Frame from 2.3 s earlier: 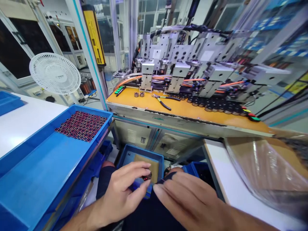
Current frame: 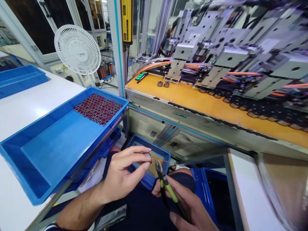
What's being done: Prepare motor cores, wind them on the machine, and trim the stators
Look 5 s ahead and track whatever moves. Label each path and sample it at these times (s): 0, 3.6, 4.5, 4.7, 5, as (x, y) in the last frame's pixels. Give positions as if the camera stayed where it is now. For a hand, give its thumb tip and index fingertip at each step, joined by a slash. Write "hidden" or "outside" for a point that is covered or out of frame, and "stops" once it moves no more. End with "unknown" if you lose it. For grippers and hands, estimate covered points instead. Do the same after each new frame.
small ring stator with copper windings: (148, 158) (151, 162) (80, 157) (84, 148) (100, 133)
cutting pliers with green and black handles: (167, 185) (173, 181) hidden hidden hidden
left hand: (148, 163)/(154, 162) (146, 168)/(152, 163) (83, 160)/(88, 152) (87, 149)/(89, 142) (103, 132)/(103, 130)
right hand: (170, 209)/(161, 176) (170, 200)/(162, 173) unknown

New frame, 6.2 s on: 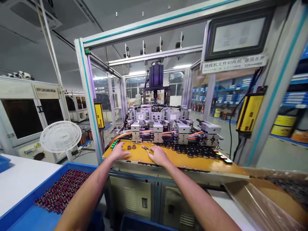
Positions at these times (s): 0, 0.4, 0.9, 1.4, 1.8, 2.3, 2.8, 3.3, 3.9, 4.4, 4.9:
cutting pliers with green and black handles: (149, 151) (148, 152) (148, 153) (148, 159) stops
small ring stator with copper windings: (129, 148) (130, 149) (117, 148) (121, 191) (130, 230) outside outside outside outside outside outside
left hand: (128, 149)/(127, 145) (136, 149)/(135, 147) (122, 145)/(119, 143) (126, 194)/(118, 173) outside/(122, 205) outside/(129, 219) outside/(134, 221) outside outside outside outside
right hand: (148, 153)/(149, 151) (148, 154)/(149, 151) (147, 155)/(147, 152) (145, 157)/(145, 151) outside outside outside outside outside outside outside

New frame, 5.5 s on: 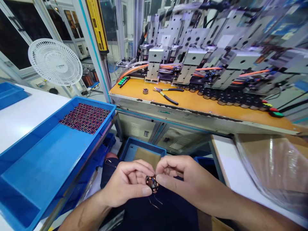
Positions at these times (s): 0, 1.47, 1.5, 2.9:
small ring stator with copper windings: (153, 184) (148, 191) (147, 189) (152, 179)
left hand: (153, 196)/(155, 178) (148, 208)/(153, 186) (147, 207)/(152, 186) (152, 189)/(155, 177)
right hand: (153, 179)/(158, 184) (160, 196)/(164, 208) (161, 198)/(165, 209) (164, 181)/(160, 189)

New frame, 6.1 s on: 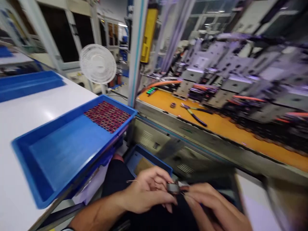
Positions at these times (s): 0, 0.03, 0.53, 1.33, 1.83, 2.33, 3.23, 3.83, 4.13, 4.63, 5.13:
cutting pliers with green and black handles: (193, 114) (193, 114) (193, 114) (193, 114) (193, 114) (193, 114) (193, 114) (193, 114) (206, 137) (182, 203) (182, 201)
small ring stator with copper windings: (173, 188) (173, 188) (178, 184) (190, 181) (183, 186) (183, 183) (177, 182) (157, 164) (160, 163) (167, 168) (166, 169)
left hand: (175, 204)/(174, 185) (176, 204)/(172, 185) (177, 197)/(177, 180) (164, 161)/(166, 163) (192, 197)/(192, 179) (184, 193)/(187, 180) (175, 190)/(186, 189) (155, 169)/(161, 168) (159, 168)/(166, 167) (166, 174)/(174, 171) (166, 176)/(173, 174)

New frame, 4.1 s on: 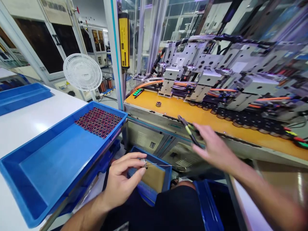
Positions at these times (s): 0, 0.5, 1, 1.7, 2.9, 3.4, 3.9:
cutting pliers with green and black handles: (190, 132) (172, 198) (169, 194) (169, 195) hidden hidden (170, 200)
small ring stator with copper windings: (143, 164) (151, 167) (150, 168) (151, 169) (152, 175) stops
left hand: (143, 169)/(148, 167) (151, 173)/(156, 170) (150, 175)/(155, 172) (151, 175)/(156, 173) (146, 180)/(156, 172) (146, 181)/(153, 171) (146, 180)/(152, 168)
right hand: (190, 143)/(187, 129) (177, 223)/(166, 188) (171, 216)/(164, 186) (167, 209)/(159, 185) unknown

